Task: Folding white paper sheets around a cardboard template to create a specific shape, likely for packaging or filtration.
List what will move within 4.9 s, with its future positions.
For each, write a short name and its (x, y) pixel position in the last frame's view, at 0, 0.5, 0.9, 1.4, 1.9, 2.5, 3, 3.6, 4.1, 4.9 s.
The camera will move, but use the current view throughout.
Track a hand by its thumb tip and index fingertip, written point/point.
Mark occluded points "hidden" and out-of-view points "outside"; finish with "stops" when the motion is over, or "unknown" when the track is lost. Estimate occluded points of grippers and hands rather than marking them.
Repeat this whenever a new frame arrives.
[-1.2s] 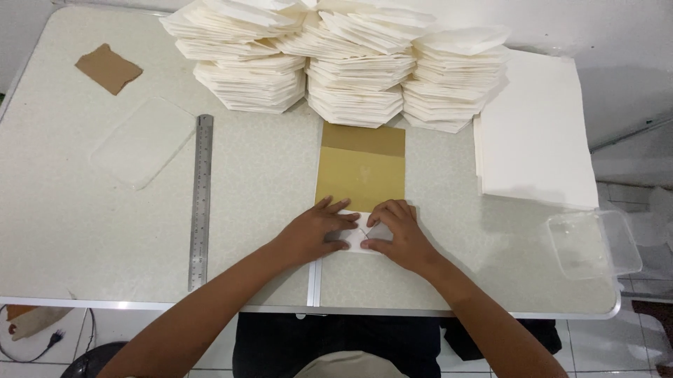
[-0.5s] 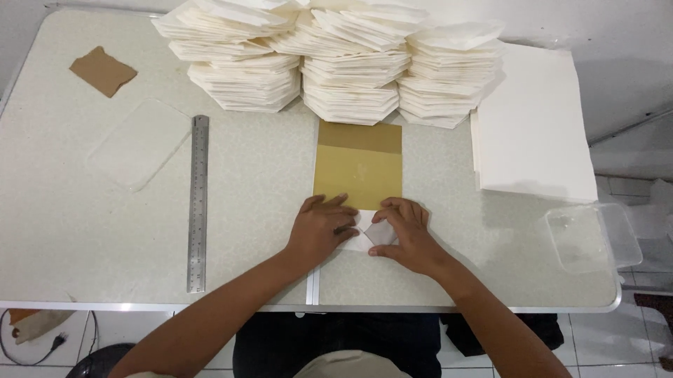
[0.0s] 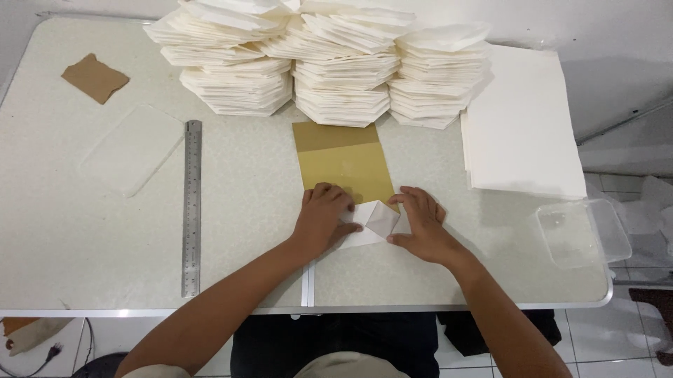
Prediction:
mustard cardboard template: (345, 170) (343, 172) (343, 171) (343, 171) (344, 173) (353, 175) (351, 175) (356, 178) stops
folded white paper sheet: (363, 224) (360, 225) (360, 224) (362, 228) (360, 232) (359, 237) (359, 238) (362, 245) stops
left hand: (356, 227)/(350, 212) (358, 228)/(346, 211) (356, 229)/(347, 214) (352, 226)/(348, 221) (350, 242)/(351, 232) (346, 259)/(357, 244) (349, 276)/(354, 248) (352, 269)/(359, 242) (357, 271)/(359, 241) (344, 243)/(362, 231)
right hand: (389, 236)/(390, 202) (365, 231)/(367, 203) (364, 225)/(366, 210) (362, 225)/(366, 216) (376, 234)/(370, 227) (386, 264)/(367, 251) (379, 235)/(374, 212) (370, 234)/(370, 213) stops

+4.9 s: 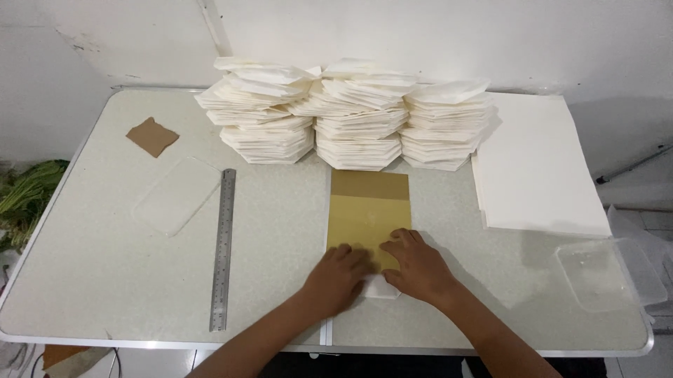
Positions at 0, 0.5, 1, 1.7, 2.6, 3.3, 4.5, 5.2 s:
mustard cardboard template: (369, 219) (370, 219) (370, 219) (369, 219) (370, 220) (377, 221) (400, 215) (414, 212)
folded white paper sheet: (374, 285) (369, 283) (371, 283) (372, 282) (371, 282) (327, 257) (314, 222) (310, 217)
left hand: (361, 281)/(377, 269) (374, 291)/(364, 233) (365, 276)/(358, 226) (354, 274)/(368, 228) (350, 266)/(363, 242) (331, 234)/(319, 231) (291, 221)/(297, 238) (283, 218)/(281, 216)
right hand: (386, 274)/(382, 248) (379, 278)/(381, 246) (379, 269)/(382, 242) (379, 276)/(377, 235) (381, 226)/(383, 169) (416, 200)/(423, 202) (436, 214)/(442, 217) (448, 208)/(453, 210)

